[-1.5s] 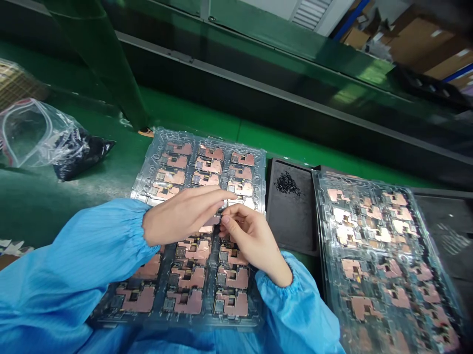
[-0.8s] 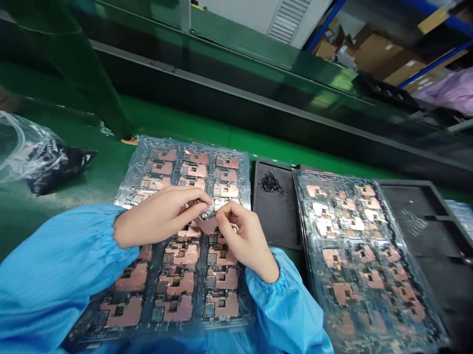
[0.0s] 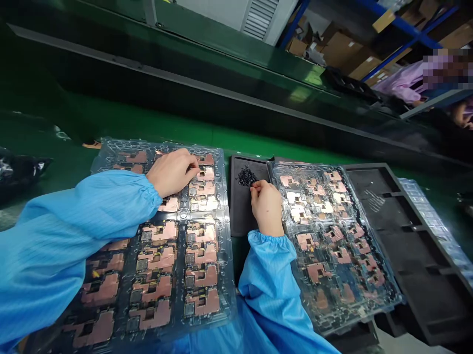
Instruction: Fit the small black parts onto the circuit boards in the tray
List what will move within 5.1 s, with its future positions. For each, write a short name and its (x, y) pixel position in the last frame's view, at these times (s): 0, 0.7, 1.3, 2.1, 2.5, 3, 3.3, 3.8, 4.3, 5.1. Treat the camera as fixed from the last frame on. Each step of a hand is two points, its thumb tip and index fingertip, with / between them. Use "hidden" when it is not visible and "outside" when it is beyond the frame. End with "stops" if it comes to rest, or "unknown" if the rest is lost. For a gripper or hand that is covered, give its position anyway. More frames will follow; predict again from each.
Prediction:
copper-shielded circuit board: (202, 188) (204, 186) (189, 206) (190, 207) (191, 215) (190, 215) (190, 215) (190, 218) (198, 191) (206, 187)
left hand: (198, 167)/(195, 172) (200, 187)/(198, 188) (185, 194)/(194, 189) (184, 196)/(196, 190) (183, 198)/(195, 190) (185, 201)/(198, 191) (184, 198)/(196, 187) (187, 211)/(199, 206) (194, 185)/(191, 188) (202, 198)/(196, 197)
right hand: (255, 188)/(253, 187) (238, 184)/(233, 188) (200, 202)/(202, 208) (199, 201)/(199, 207) (195, 207)/(199, 212) (196, 207)/(197, 217) (197, 211)/(196, 218) (196, 212)/(199, 220) (266, 192)/(266, 190) (268, 188)/(266, 187)

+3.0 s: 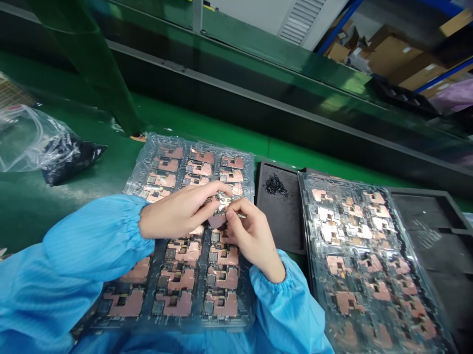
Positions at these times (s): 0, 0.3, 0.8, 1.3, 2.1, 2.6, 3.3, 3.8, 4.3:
copper-shielded circuit board: (218, 215) (219, 216) (217, 218) (225, 192) (232, 190) stops
copper-shielded circuit board: (230, 206) (230, 206) (230, 206) (230, 206) (230, 206) (224, 200) (201, 220) (199, 224) (199, 225)
left hand: (221, 202)/(232, 194) (220, 199)/(231, 190) (222, 212)/(231, 209) (227, 187)/(222, 189) (231, 201)/(223, 199) (223, 200)/(226, 196) (204, 203)/(215, 198) (202, 208)/(214, 202) (204, 208)/(215, 203)
right hand: (228, 210)/(228, 220) (232, 213)/(228, 220) (228, 215)/(229, 223) (294, 205)/(294, 202) (296, 201)/(293, 199) (297, 200)/(294, 200) (216, 218)/(221, 208) (211, 223)/(219, 217) (216, 222)/(216, 217)

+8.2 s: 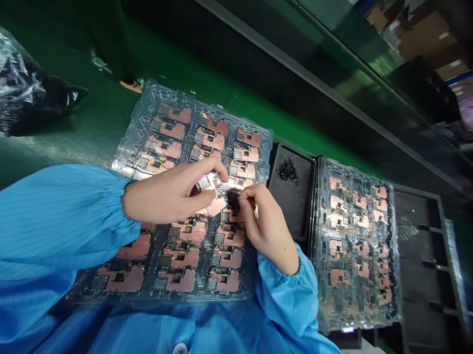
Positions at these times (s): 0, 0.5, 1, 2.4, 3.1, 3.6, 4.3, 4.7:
copper-shielded circuit board: (212, 197) (212, 203) (196, 183) (195, 170) (193, 199) (199, 198) stops
left hand: (216, 193)/(226, 182) (214, 198)/(226, 190) (201, 174)/(209, 167) (198, 157)/(206, 153) (185, 202)/(184, 203) (192, 198)/(190, 197) (191, 201)/(188, 197) (187, 202)/(190, 197)
right hand: (243, 200)/(239, 205) (233, 203)/(239, 199) (234, 201)/(227, 200) (215, 202)/(210, 202) (216, 211)/(217, 207) (215, 213)/(215, 207) (216, 214)/(214, 208) (224, 210)/(214, 210)

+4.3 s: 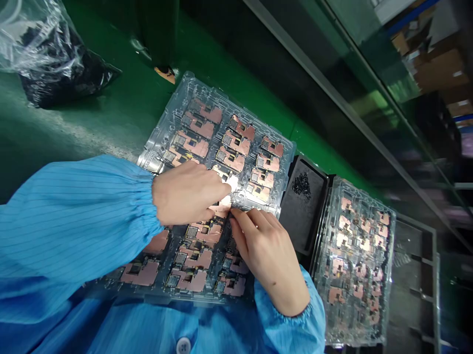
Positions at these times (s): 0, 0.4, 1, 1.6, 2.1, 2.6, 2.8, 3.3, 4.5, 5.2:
copper-shielded circuit board: (222, 202) (221, 203) (218, 207) (220, 211) (221, 208) (233, 202) (231, 208) (226, 212) (223, 213) (231, 213)
left hand: (212, 203)/(210, 198) (209, 203)/(211, 198) (204, 205)/(209, 202) (212, 221)/(224, 212) (212, 226)/(231, 208) (251, 222)/(246, 208) (252, 207)/(251, 206) (252, 205)/(243, 210) (254, 207)/(253, 213) (259, 196)/(247, 206)
right hand: (234, 219)/(232, 213) (242, 216)/(232, 215) (240, 215)/(236, 219) (236, 208)/(236, 216) unknown

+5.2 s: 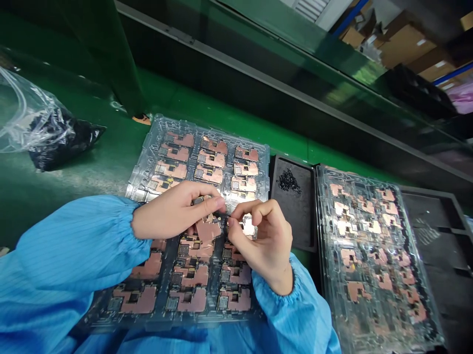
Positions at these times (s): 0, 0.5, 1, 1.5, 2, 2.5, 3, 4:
copper-shielded circuit board: (207, 222) (208, 218) (209, 218) (209, 218) (209, 218) (210, 220) (210, 221) (255, 204)
right hand: (231, 222)/(254, 227) (228, 220)/(243, 225) (229, 220)/(247, 223) (228, 221)/(247, 224) (227, 220)/(241, 220) (226, 220)/(238, 216) (230, 220)/(242, 219) (270, 195)/(273, 187)

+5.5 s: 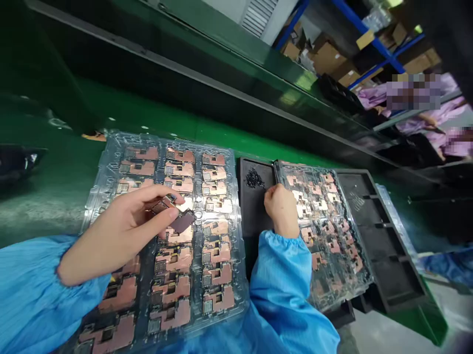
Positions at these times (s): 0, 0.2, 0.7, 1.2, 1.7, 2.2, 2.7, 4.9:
copper-shielded circuit board: (177, 214) (176, 222) (179, 222) (176, 222) (177, 219) (177, 220) (177, 222) (183, 203)
copper-shielded circuit board: (126, 200) (126, 200) hidden hidden hidden hidden hidden (169, 204)
left hand: (181, 208)/(180, 202) (184, 210)/(185, 200) (186, 213)/(186, 196) (185, 215)/(191, 192) (183, 215)/(190, 197) (182, 215)/(188, 197) (183, 220)/(190, 204) (164, 196)/(165, 190)
right hand: (272, 192)/(271, 194) (248, 192)/(247, 194) (195, 223)/(197, 230) (204, 225)/(204, 228) (193, 226)/(192, 233) (187, 223)/(201, 220) (187, 225)/(201, 223) (266, 189)/(265, 192)

